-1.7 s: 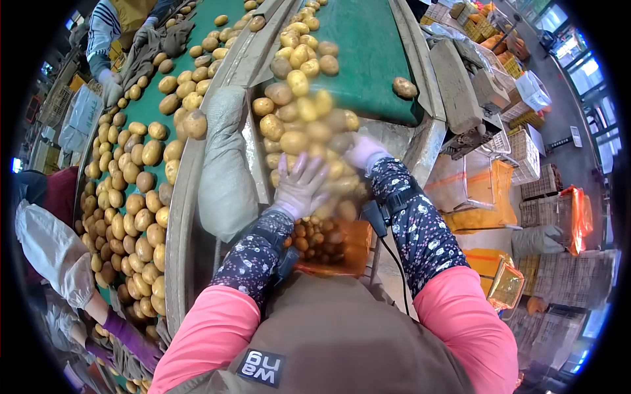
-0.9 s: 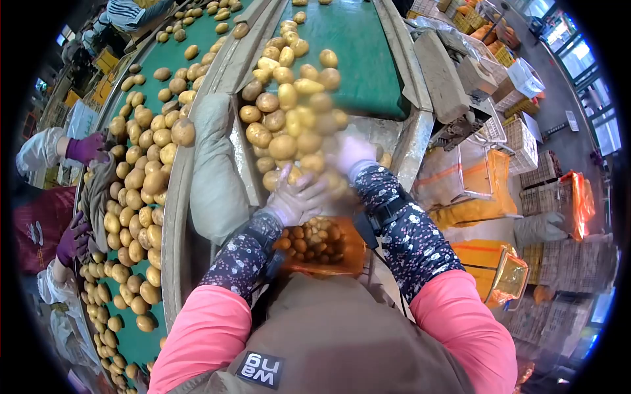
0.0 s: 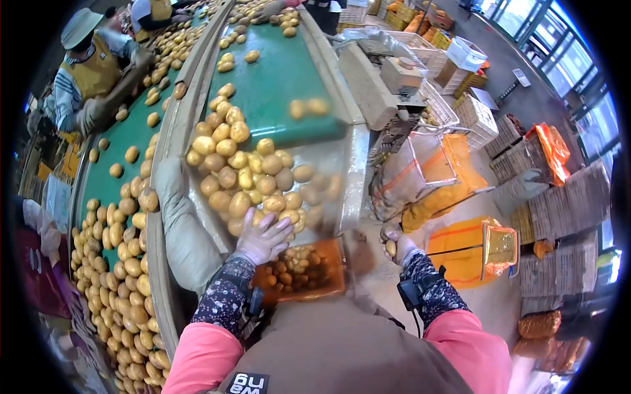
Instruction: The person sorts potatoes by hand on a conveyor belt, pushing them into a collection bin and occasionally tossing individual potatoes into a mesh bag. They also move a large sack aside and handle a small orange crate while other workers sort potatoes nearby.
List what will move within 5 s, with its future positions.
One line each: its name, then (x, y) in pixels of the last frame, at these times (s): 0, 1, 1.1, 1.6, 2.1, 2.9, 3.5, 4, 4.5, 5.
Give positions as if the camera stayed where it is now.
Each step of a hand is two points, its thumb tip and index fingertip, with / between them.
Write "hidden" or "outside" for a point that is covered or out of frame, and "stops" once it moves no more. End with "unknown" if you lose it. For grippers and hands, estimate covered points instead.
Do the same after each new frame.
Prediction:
round brown potato: (391, 247) (444, 165) (443, 168) hidden hidden hidden hidden hidden hidden hidden
small yellow potato: hidden (436, 181) (433, 183) (487, 154) hidden hidden hidden hidden hidden hidden
left hand: (286, 246)/(291, 228) (301, 239)/(305, 222) (303, 238)/(308, 221) (303, 238)/(308, 221) (285, 252)/(290, 235) (274, 251)/(261, 229) (270, 253)/(261, 232) (268, 244)/(257, 221) (273, 254)/(270, 236) (279, 254)/(280, 234)
right hand: (392, 222)/(390, 223) (458, 153)/(438, 156) (457, 155)/(438, 156) (495, 161)/(488, 158) (291, 210)/(286, 188) (261, 204)/(249, 187) (282, 200)/(276, 199) (284, 200)/(272, 209) (280, 209)/(279, 199) (254, 188)/(252, 170)

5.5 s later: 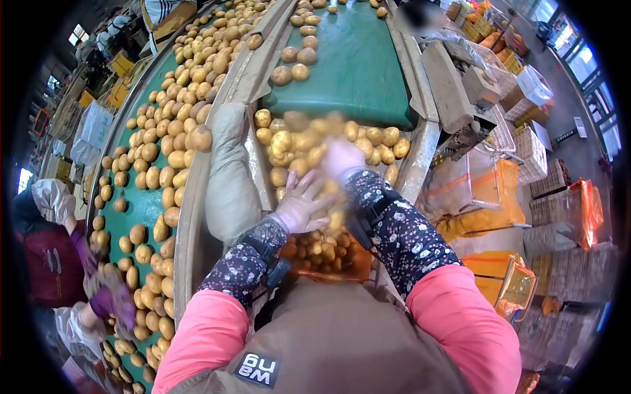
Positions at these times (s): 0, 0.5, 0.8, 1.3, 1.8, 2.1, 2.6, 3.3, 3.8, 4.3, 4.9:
brown potato: (317, 156) (587, 134) hidden hidden hidden hidden hidden hidden hidden hidden hidden
oval brown potato: hidden hidden hidden hidden hidden hidden (326, 133) (417, 123) (457, 129) hidden hidden
left hand: (327, 220)/(333, 197) (334, 217)/(341, 194) (335, 213)/(340, 191) (340, 224)/(345, 201) (340, 225)/(333, 208) (341, 224)/(334, 206) (338, 219)/(348, 196) (344, 208)/(354, 172) (345, 206)/(355, 170) (343, 208)/(351, 173) (325, 184)/(316, 152)
right hand: (327, 159)/(329, 146) (553, 102)/(577, 96) (496, 92)/(509, 71) (300, 128)/(291, 116) (316, 137)/(309, 124) (318, 154)/(309, 133) (334, 153)/(324, 129) (406, 138)/(417, 102) (446, 137)/(464, 111) (489, 98)/(494, 84) (348, 195)/(343, 169)

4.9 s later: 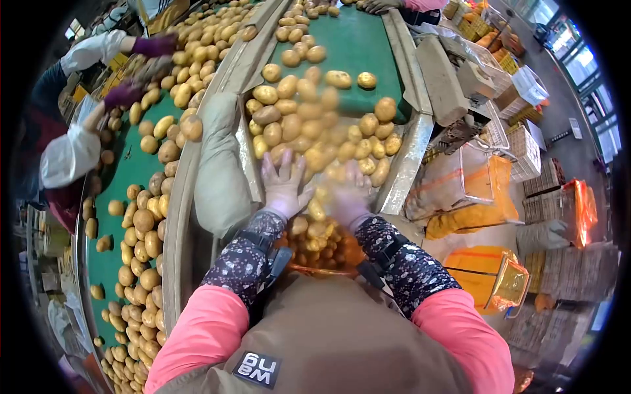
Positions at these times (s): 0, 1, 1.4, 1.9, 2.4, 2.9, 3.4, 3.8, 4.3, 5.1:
left hand: (312, 189)/(303, 159) (312, 193)/(311, 170) (310, 173)/(295, 142) (318, 207)/(324, 187) (319, 209)/(318, 176) (321, 213)/(304, 198) (327, 214)/(321, 196) (326, 206)/(323, 186) (317, 193)/(313, 165) (310, 194)/(306, 176)
right hand: (334, 199)/(330, 174) (330, 166)/(334, 139) (331, 160)/(329, 133) (341, 138)/(347, 115) (337, 153)/(343, 144) (285, 162)/(276, 154) (292, 161)/(281, 151) (209, 153)/(216, 100) (320, 171)/(328, 147) (277, 156)/(273, 140)

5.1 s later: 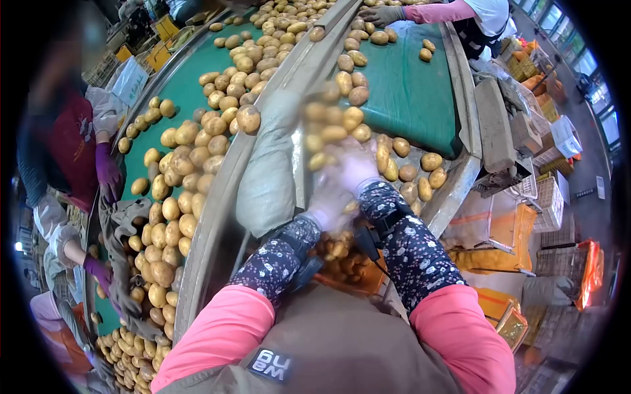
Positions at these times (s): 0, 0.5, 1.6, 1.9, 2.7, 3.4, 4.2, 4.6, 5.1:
left hand: (353, 211)/(352, 193) (353, 197)/(346, 169) (352, 199)/(343, 169) (353, 221)/(357, 193) (356, 205)/(346, 172) (352, 180)/(343, 156) (355, 206)/(355, 178) (351, 198)/(352, 177) (355, 212)/(352, 187)
right hand: (331, 168)/(328, 151) (365, 195)/(371, 176) (358, 192)/(370, 161) (390, 173)/(413, 150) (373, 189)/(402, 166) unknown

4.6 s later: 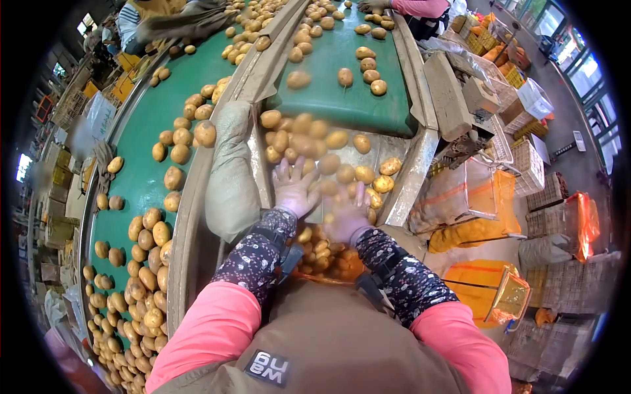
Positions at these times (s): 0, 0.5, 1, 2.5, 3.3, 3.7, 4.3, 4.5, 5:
left hand: (318, 191)/(315, 171) (324, 204)/(317, 179) (326, 202)/(327, 184) (317, 232)/(327, 226) (341, 217)/(355, 207) (336, 219)/(351, 207) (330, 224)/(330, 191) (327, 228)/(329, 194) (328, 226)/(329, 197)
right hand: (326, 222)/(329, 195) (340, 204)/(352, 177) (356, 169)/(353, 153) (309, 184)/(311, 179) (572, 110)/(588, 99) (381, 150)/(374, 140) (340, 179)/(341, 155) (339, 183)/(341, 166) (325, 175)/(328, 165)

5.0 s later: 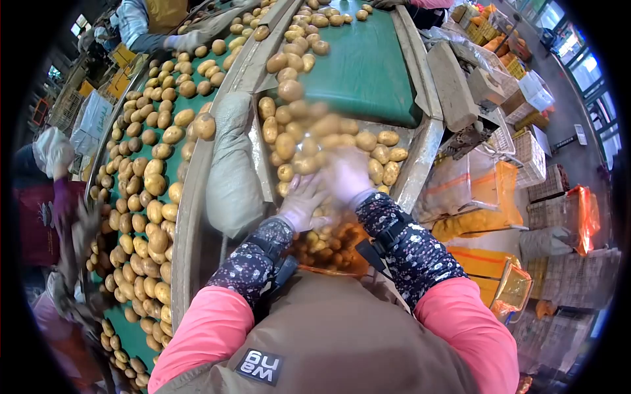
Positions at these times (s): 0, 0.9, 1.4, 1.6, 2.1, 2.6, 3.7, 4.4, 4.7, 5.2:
tan potato: hidden (336, 153) (363, 161) (428, 154) hidden hidden hidden hidden hidden hidden
left hand: (328, 220)/(329, 190) (331, 221)/(332, 192) (332, 201)/(329, 169) (331, 201)/(329, 171) (336, 201)/(340, 171) (327, 201)/(327, 180) (314, 180)/(305, 149) (322, 196)/(321, 171) (322, 189)/(321, 162) (321, 213)/(330, 192)
right hand: (325, 169)/(327, 158) (352, 143)/(334, 139) (347, 162)/(352, 154) (412, 149)/(421, 142) (520, 165)/(538, 155) (347, 181)/(347, 154) (338, 194)/(338, 172) (335, 183)/(339, 159) (334, 204)/(335, 182) (330, 155)/(337, 127)

